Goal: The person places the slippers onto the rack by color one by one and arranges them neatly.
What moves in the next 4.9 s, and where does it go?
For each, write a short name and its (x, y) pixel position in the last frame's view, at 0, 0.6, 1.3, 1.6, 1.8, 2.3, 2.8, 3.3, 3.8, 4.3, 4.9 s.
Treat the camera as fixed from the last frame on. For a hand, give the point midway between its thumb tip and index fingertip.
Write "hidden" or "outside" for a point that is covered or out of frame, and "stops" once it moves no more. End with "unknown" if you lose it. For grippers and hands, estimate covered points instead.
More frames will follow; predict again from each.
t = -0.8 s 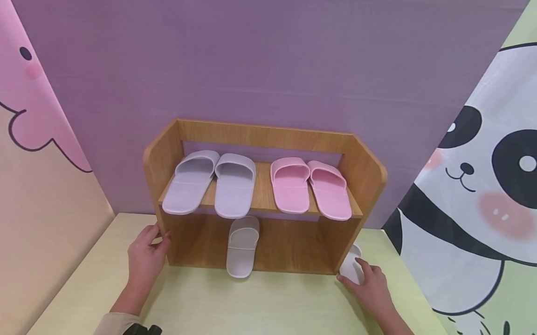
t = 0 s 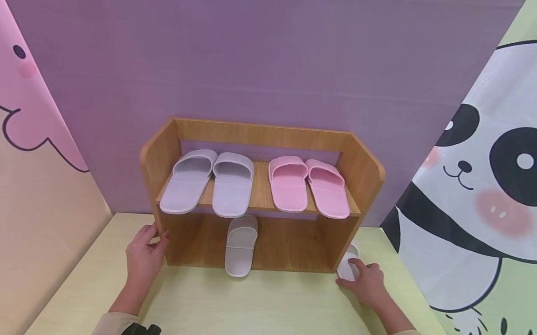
white slipper: (349, 261) (352, 258) (366, 240) (374, 233) (379, 230) (392, 224) (394, 223) (370, 226) (341, 230) (313, 240) (287, 251)
right hand: (350, 266) (356, 265) (368, 254) (373, 250) (377, 248) (385, 245) (385, 247) (367, 251) (344, 256) (323, 264) (304, 275)

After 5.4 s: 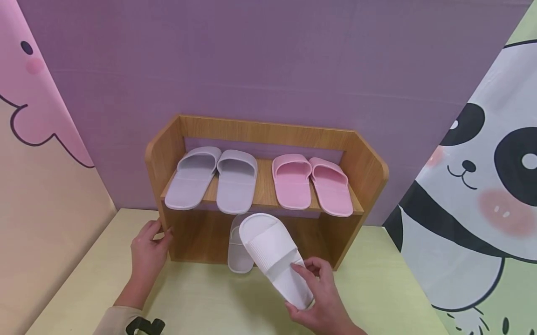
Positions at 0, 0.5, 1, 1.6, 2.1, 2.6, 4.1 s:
white slipper: (275, 257) (278, 249) (281, 243) (283, 238) (281, 237) (278, 238) (274, 239)
right hand: (299, 280) (298, 272) (297, 261) (296, 252) (292, 249) (288, 250) (280, 252)

